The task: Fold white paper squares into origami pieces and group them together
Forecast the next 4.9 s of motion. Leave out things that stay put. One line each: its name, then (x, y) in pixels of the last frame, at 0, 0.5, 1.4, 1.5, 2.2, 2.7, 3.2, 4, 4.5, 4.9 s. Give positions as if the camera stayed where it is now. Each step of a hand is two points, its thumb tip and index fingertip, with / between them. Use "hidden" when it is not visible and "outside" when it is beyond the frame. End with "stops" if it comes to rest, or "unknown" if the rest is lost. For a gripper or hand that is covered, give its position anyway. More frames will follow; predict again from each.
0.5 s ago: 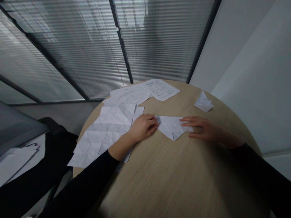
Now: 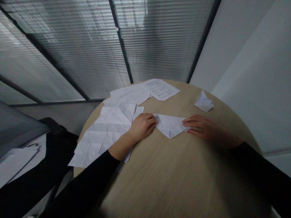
white origami paper: (171, 125) (171, 125) (169, 122) (169, 122) (169, 122) (168, 122) (169, 126) (169, 127) (171, 123) (169, 118)
left hand: (156, 124)/(157, 124) (156, 124)/(157, 124) (154, 122)/(155, 123) (154, 122)/(155, 123) (154, 122)/(155, 123) (154, 122)/(154, 117) (154, 123)/(156, 115) (157, 125)/(157, 119) (156, 123)/(157, 120) (152, 123)/(157, 124)
right hand: (187, 130)/(181, 127) (188, 130)/(182, 128) (190, 128)/(184, 126) (190, 127)/(184, 126) (186, 120)/(184, 122) (181, 121)/(177, 114) (181, 123)/(179, 120) (180, 126)/(180, 123) (181, 123)/(186, 123) (185, 122)/(181, 124)

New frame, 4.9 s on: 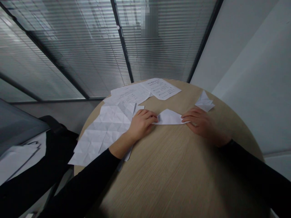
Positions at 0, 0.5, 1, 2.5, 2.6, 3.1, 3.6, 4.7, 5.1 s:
left hand: (152, 122)/(157, 123) (154, 123)/(155, 122) (157, 124)/(153, 120) (158, 125)/(158, 127) (158, 125)/(158, 126) (159, 126)/(158, 125) (158, 125)/(157, 124) (161, 119)/(152, 117) (157, 121)/(157, 119)
right hand: (185, 121)/(182, 124) (181, 122)/(181, 122) (181, 123)/(183, 120) (180, 125)/(180, 127) (180, 127)/(179, 129) (170, 129)/(167, 120) (169, 126)/(167, 124) (173, 115)/(173, 119) (173, 117)/(171, 112)

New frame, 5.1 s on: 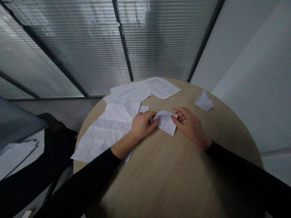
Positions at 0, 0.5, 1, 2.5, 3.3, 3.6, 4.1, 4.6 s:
white origami paper: (166, 122) (166, 124) (166, 125) (167, 124) (166, 127) stops
left hand: (157, 120)/(157, 117) (156, 126)/(161, 124) (162, 127)/(161, 124) (163, 127)/(163, 127) (158, 124)/(161, 124) (158, 125)/(161, 125) (159, 126)/(161, 120) (160, 126)/(162, 119)
right hand: (173, 116)/(171, 111) (178, 124)/(172, 123) (168, 127)/(169, 125) (171, 134)/(166, 129) (169, 134)/(162, 120) (170, 136)/(164, 120) (169, 125)/(165, 116) (171, 124)/(168, 114)

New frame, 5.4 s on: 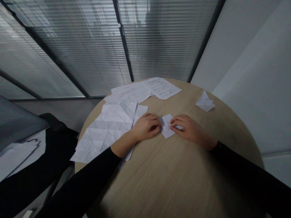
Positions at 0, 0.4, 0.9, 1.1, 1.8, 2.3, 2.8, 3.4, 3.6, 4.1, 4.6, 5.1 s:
white origami paper: (167, 126) (168, 124) (169, 127) (169, 130) (168, 130) (168, 130) (167, 129) (167, 130) (168, 128) (165, 132) (167, 134) (171, 133)
left hand: (160, 128)/(161, 129) (160, 126)/(159, 118) (159, 125)/(161, 123) (158, 129)/(162, 130) (163, 129)/(160, 130) (163, 128)/(158, 129) (157, 124)/(156, 124) (162, 127)/(160, 125) (163, 126)/(161, 126) (163, 128)/(164, 127) (164, 130)/(165, 130) (164, 130)/(164, 130)
right hand: (171, 128)/(170, 129) (170, 126)/(169, 115) (174, 124)/(171, 121) (177, 130)/(170, 130) (171, 137)/(164, 123) (172, 133)/(168, 119) (172, 130)/(169, 124) (172, 127)/(172, 126) (173, 132)/(170, 126) (170, 137)/(166, 129) (169, 137)/(168, 131) (172, 135)/(171, 133)

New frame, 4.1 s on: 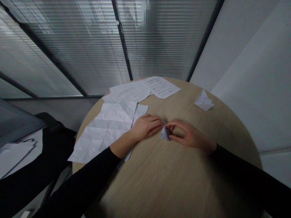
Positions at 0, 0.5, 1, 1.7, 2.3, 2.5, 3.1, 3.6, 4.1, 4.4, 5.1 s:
white origami paper: (165, 131) (167, 133) (170, 132) (169, 132) (169, 133) (170, 130) (168, 126) (168, 126) (168, 129) stops
left hand: (162, 127)/(163, 126) (164, 129)/(164, 129) (163, 129)/(163, 129) (166, 133)/(164, 130) (166, 136)/(164, 133) (166, 134)/(161, 135) (162, 125)/(165, 118) (161, 125)/(165, 121) (163, 127)/(165, 126) (163, 129)/(163, 129) (166, 137)/(164, 128)
right hand: (169, 136)/(165, 128) (169, 136)/(167, 130) (172, 134)/(170, 132) (171, 135)/(168, 131) (169, 140)/(169, 137) (171, 136)/(177, 136) (173, 125)/(171, 121) (174, 124)/(168, 118) (172, 127)/(166, 124) (170, 129)/(165, 126) (170, 130)/(167, 129)

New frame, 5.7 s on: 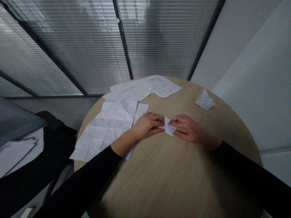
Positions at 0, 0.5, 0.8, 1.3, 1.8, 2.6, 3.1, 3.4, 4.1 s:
left hand: (165, 131)/(165, 127) (165, 131)/(165, 125) (163, 124)/(162, 124) (162, 125)/(161, 125) (158, 124)/(162, 123) (163, 127)/(161, 123) (165, 130)/(164, 122) (165, 129)/(163, 120) (162, 125)/(162, 122)
right hand: (173, 132)/(166, 126) (172, 129)/(167, 126) (172, 128)/(167, 126) (175, 126)/(168, 127) (173, 127)/(169, 128) (172, 129)/(168, 129) (170, 128)/(168, 117) (171, 128)/(169, 118) (171, 126)/(166, 117)

